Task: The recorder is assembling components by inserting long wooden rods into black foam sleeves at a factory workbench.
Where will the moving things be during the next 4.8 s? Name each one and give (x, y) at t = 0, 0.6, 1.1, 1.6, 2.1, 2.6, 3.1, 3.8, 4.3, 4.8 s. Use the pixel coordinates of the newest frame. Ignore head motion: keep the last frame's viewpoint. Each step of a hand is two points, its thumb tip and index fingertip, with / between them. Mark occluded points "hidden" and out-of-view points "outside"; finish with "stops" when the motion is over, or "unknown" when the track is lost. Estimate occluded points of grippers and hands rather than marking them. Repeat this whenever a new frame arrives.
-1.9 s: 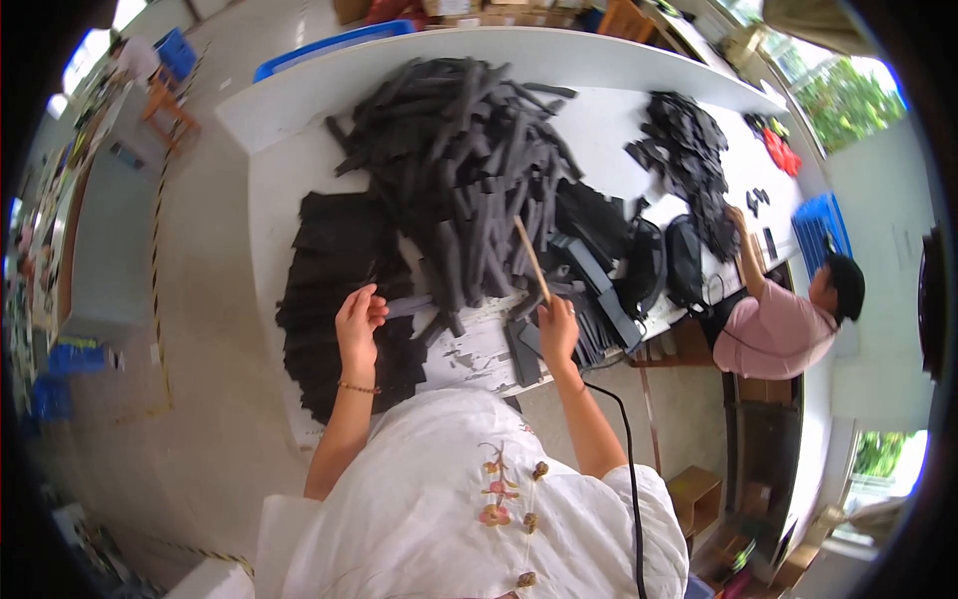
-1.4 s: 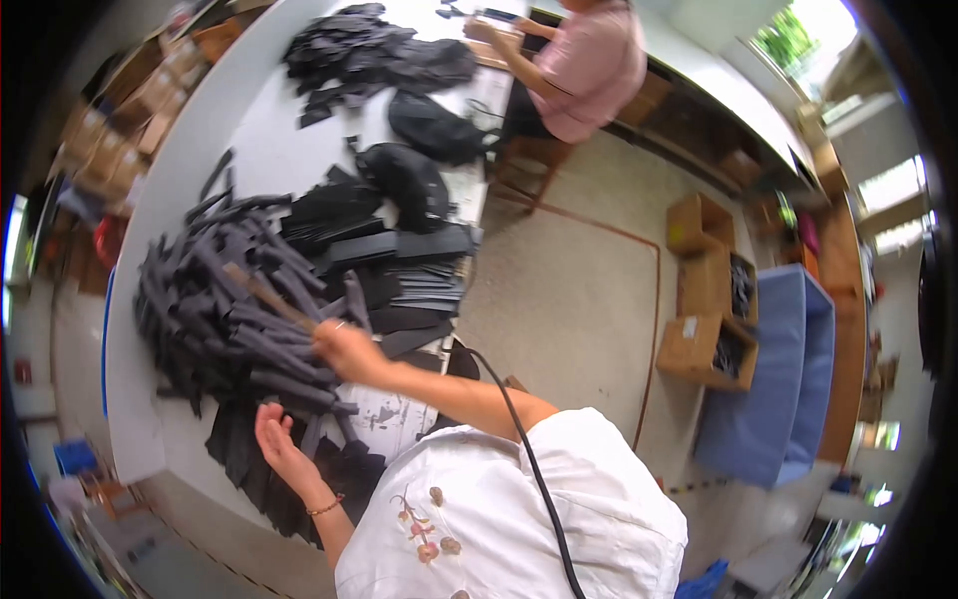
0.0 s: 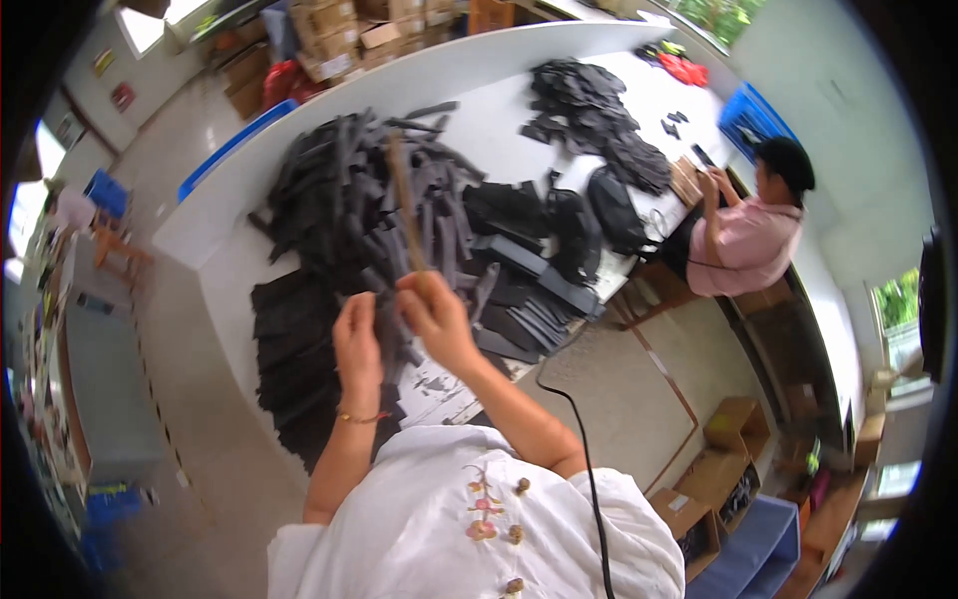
long wooden rod: (407, 207) (432, 184) (394, 133) (353, 288) (349, 319) (331, 340) (346, 370) (307, 329) (304, 334) (335, 371)
black fabric sleeve: (389, 326) (379, 292) (370, 253) (388, 204) (388, 204) (388, 204) hidden hidden hidden hidden
black fabric sleeve: hidden hidden hidden hidden (295, 320) (307, 338) (287, 355) (292, 336) (287, 340) (290, 366)
left hand: (365, 297)/(380, 303) (355, 284)/(371, 295) (395, 344)/(401, 352) (306, 320)/(308, 314) (296, 311)/(300, 307) (267, 324)/(246, 313) (268, 339)/(276, 334) (292, 333)/(303, 326) (287, 340)/(296, 331) (257, 340)/(272, 338)
right hand: (399, 297)/(403, 287) (407, 253)/(404, 259) (382, 193)/(389, 198) (394, 300)/(392, 298) (390, 324)/(388, 321) (365, 351)/(356, 347) (382, 386)/(387, 388) (347, 365)/(352, 364) (346, 369)/(351, 368) (378, 393)/(378, 393)

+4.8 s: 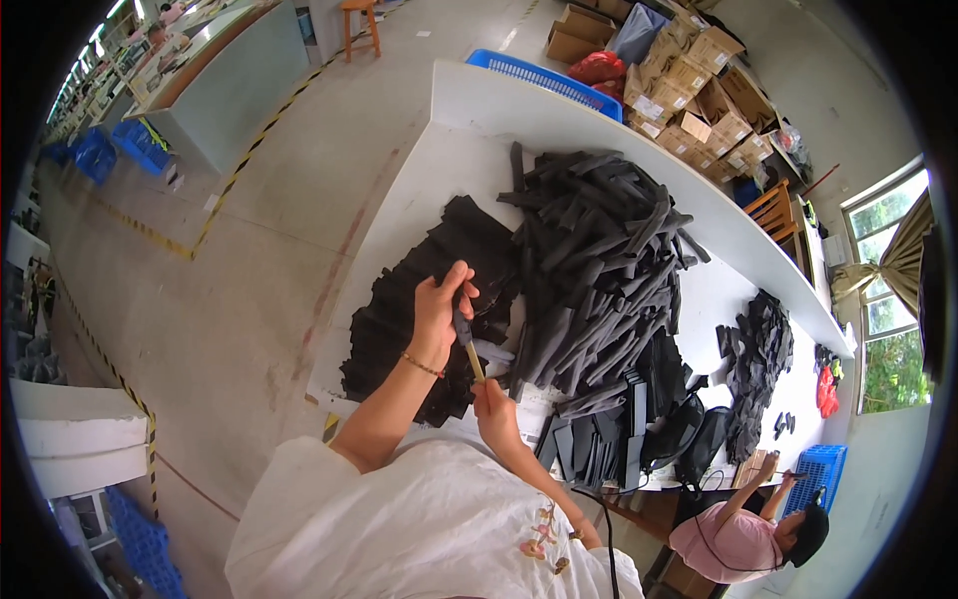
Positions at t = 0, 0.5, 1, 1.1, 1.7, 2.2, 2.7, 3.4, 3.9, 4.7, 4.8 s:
long wooden rod: (467, 341) (511, 370) (525, 276) (595, 259) (600, 271) (644, 282) (687, 305) (532, 316) (518, 319) (522, 340) (518, 332)
black fabric sleeve: (460, 311) (465, 298) (525, 334) (546, 337) (544, 343) (556, 337) (596, 339) hidden hidden hidden hidden
black fabric sleeve: hidden hidden hidden hidden hidden hidden hidden hidden (477, 272) (483, 295) (492, 306)
left hand: (462, 263)/(469, 274) (440, 242)/(455, 252) (527, 336)/(525, 342) (535, 347)/(528, 365) (547, 311)/(549, 314) (537, 373)/(533, 394) (524, 325)/(528, 328) (483, 266)/(485, 263) (487, 270)/(488, 269) (493, 285)/(495, 284) (508, 312)/(508, 310)
right hand: (478, 393)/(478, 393) (517, 418)/(528, 412) (530, 331)/(539, 338) (567, 319)/(571, 329) (566, 328)/(558, 336) (597, 309)/(585, 316) (645, 321)/(633, 324) (550, 358)/(552, 349) (543, 362)/(547, 350) (548, 383)/(552, 373) (538, 372)/(543, 358)

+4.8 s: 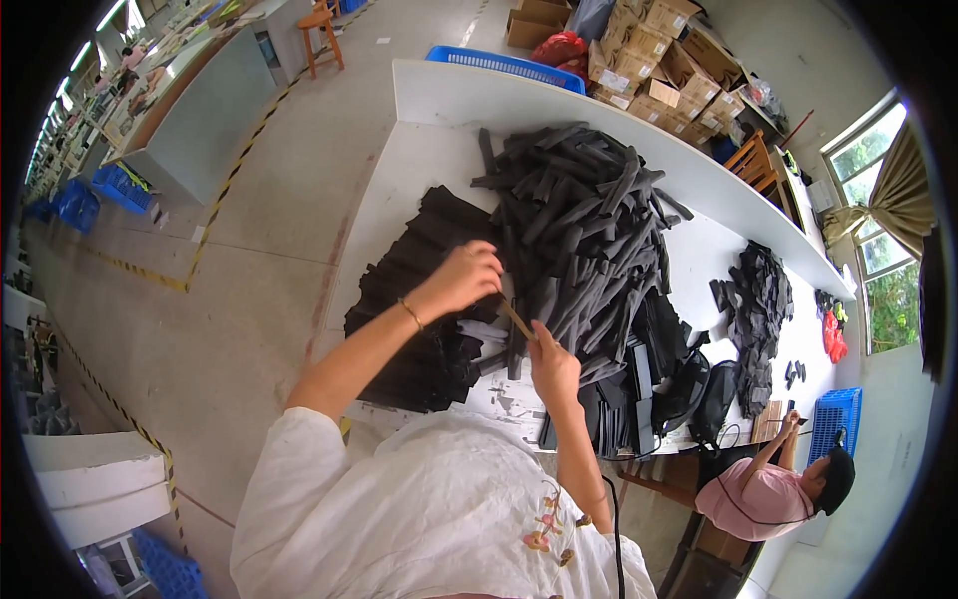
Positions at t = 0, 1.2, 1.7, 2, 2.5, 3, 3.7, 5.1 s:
long wooden rod: (507, 307) (485, 367) (538, 333) (562, 297) (522, 362) (546, 312) (623, 246) (690, 279)
black fabric sleeve: (479, 285) (467, 324) (458, 289) (476, 317) (486, 343) (538, 355) (556, 342) (576, 311)
left hand: (495, 288)/(494, 286) (452, 267)/(462, 276) (445, 261)/(457, 264) (469, 297)/(475, 300) (479, 323)/(486, 327) (550, 364)/(547, 359) (535, 321)/(538, 326) (495, 364)/(485, 381)
right hand: (533, 344)/(536, 330) (505, 420)/(513, 425) (550, 390)/(552, 395) (558, 348)/(562, 341) (542, 395)/(544, 386) (554, 352)/(557, 352) (580, 309)/(572, 319) (640, 287)/(633, 291)

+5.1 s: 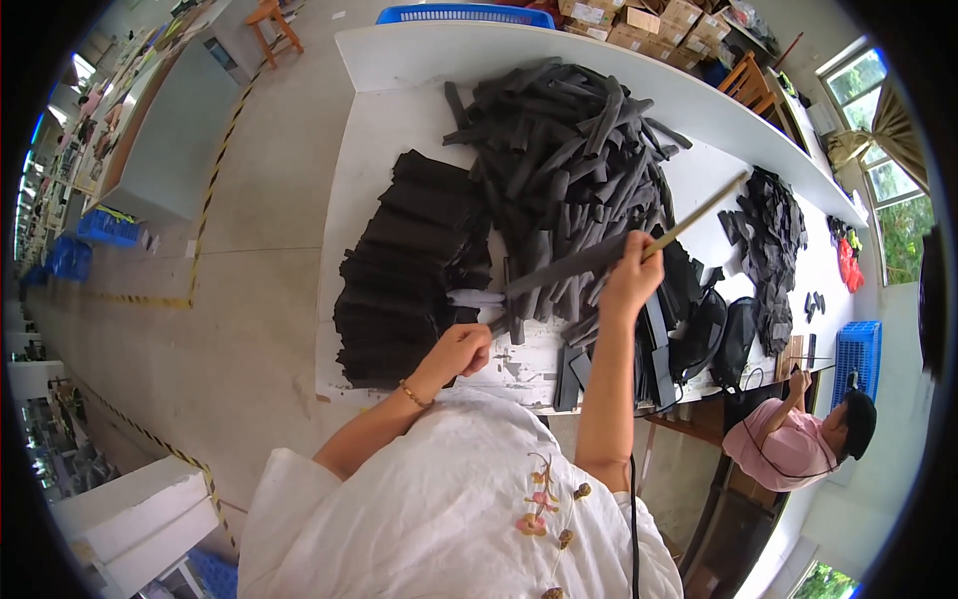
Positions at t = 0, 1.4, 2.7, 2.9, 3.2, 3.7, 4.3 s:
long wooden rod: (693, 217) (497, 263) (474, 291) (469, 296) (470, 284) (454, 277) (465, 386)
black fabric sleeve: hidden (432, 232) (485, 307) (466, 289) (470, 298) (449, 284) (378, 225)
left hand: (488, 337)/(480, 357) (438, 231)/(438, 226) (486, 313)/(489, 308) (468, 263)/(461, 224) (467, 265)/(477, 264) (442, 261)/(450, 269) (359, 195)/(382, 202)
right hand: (636, 231)/(630, 236) (540, 298)/(538, 284) (490, 327)/(492, 302) (490, 342)/(484, 328) (489, 344)/(487, 331) (473, 339)/(473, 326) (508, 432)/(501, 433)

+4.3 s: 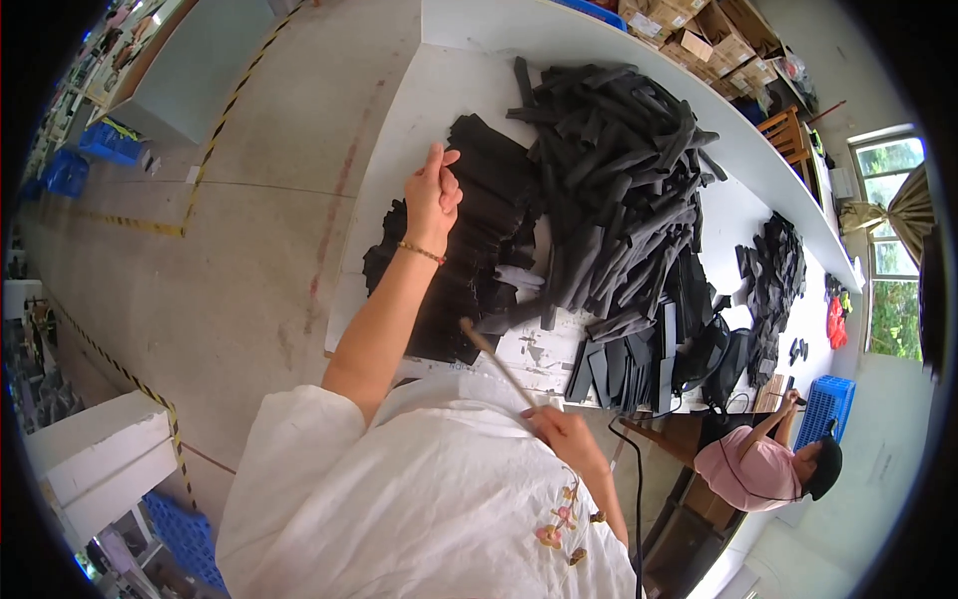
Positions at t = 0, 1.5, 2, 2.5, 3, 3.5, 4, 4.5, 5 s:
long wooden rod: (500, 365) (579, 205) (719, 197) (735, 216) (649, 206) (633, 215) (696, 197) (556, 226) (541, 225)
black fabric sleeve: (448, 183) (528, 258) (601, 272) (622, 269) (580, 269) (550, 266) (591, 249) (626, 217) (626, 217)
black fabric sleeve: hidden hidden hidden hidden hidden hidden hidden (499, 179) (531, 213)
left hand: (435, 147)/(456, 160) (523, 231)/(518, 205) (556, 337)/(546, 358) (570, 326)/(561, 340) (577, 263)/(577, 256) (549, 229)/(552, 247) (542, 246)/(530, 253) (505, 188)/(508, 182) (538, 227)/(540, 221)
right hand: (538, 418)/(528, 418) (544, 255)/(541, 257) (660, 225)/(651, 229) (674, 233)/(663, 240) (596, 265)/(592, 268) (579, 268)/(569, 273) (650, 227)/(640, 229) (588, 273)/(586, 266) (561, 257)/(559, 243)

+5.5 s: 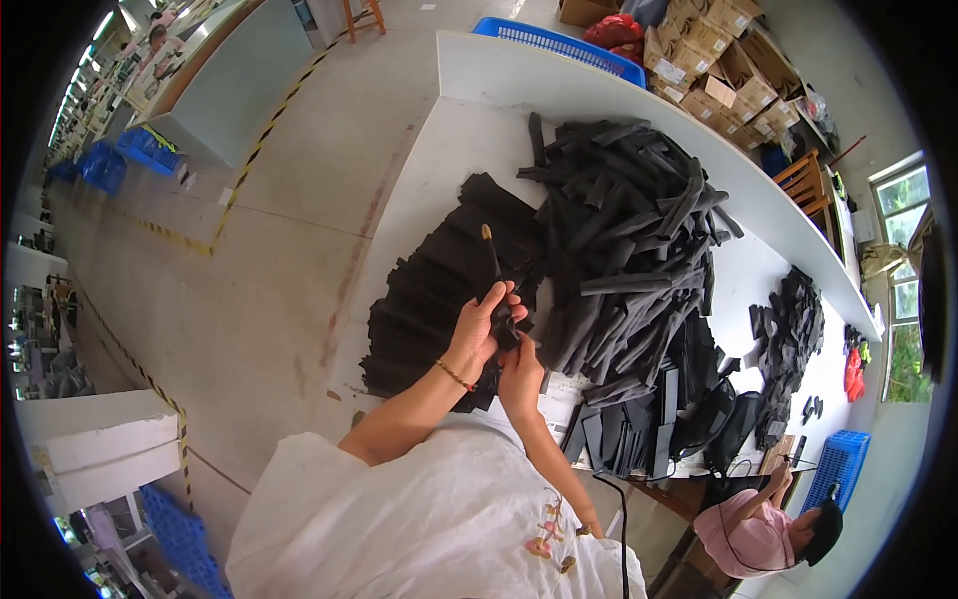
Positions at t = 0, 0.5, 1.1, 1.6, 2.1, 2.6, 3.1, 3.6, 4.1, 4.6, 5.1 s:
long wooden rod: (501, 285) (500, 347) (490, 366) (539, 291) (676, 268) (658, 256) (592, 269) (616, 259) (546, 309) (530, 305) (498, 308)
black fabric sleeve: (501, 297) (492, 312) (474, 300) (512, 338) (566, 342) (562, 338) (539, 338) (636, 284) stops
black fabric sleeve: hidden hidden hidden hidden hidden hidden hidden hidden (502, 248) (530, 302) (491, 301)
left hand: (499, 284)/(510, 287) (493, 268)/(499, 278) (465, 263)/(479, 283) (491, 276)/(501, 292) (547, 373)/(537, 398) (556, 307)/(558, 295) (545, 292)/(550, 300) (517, 250)/(520, 242) (509, 253)/(513, 248) (529, 287)/(527, 259) (500, 295)/(508, 298)
right hand: (515, 347)/(516, 333) (509, 398)/(508, 402) (507, 430)/(503, 432) (514, 358)/(529, 341) (606, 316)/(597, 327) (600, 313)/(593, 328) (562, 329)/(554, 342) (620, 322)/(621, 316) (573, 359)/(571, 354) (543, 345)/(542, 331) (514, 367)/(510, 368)

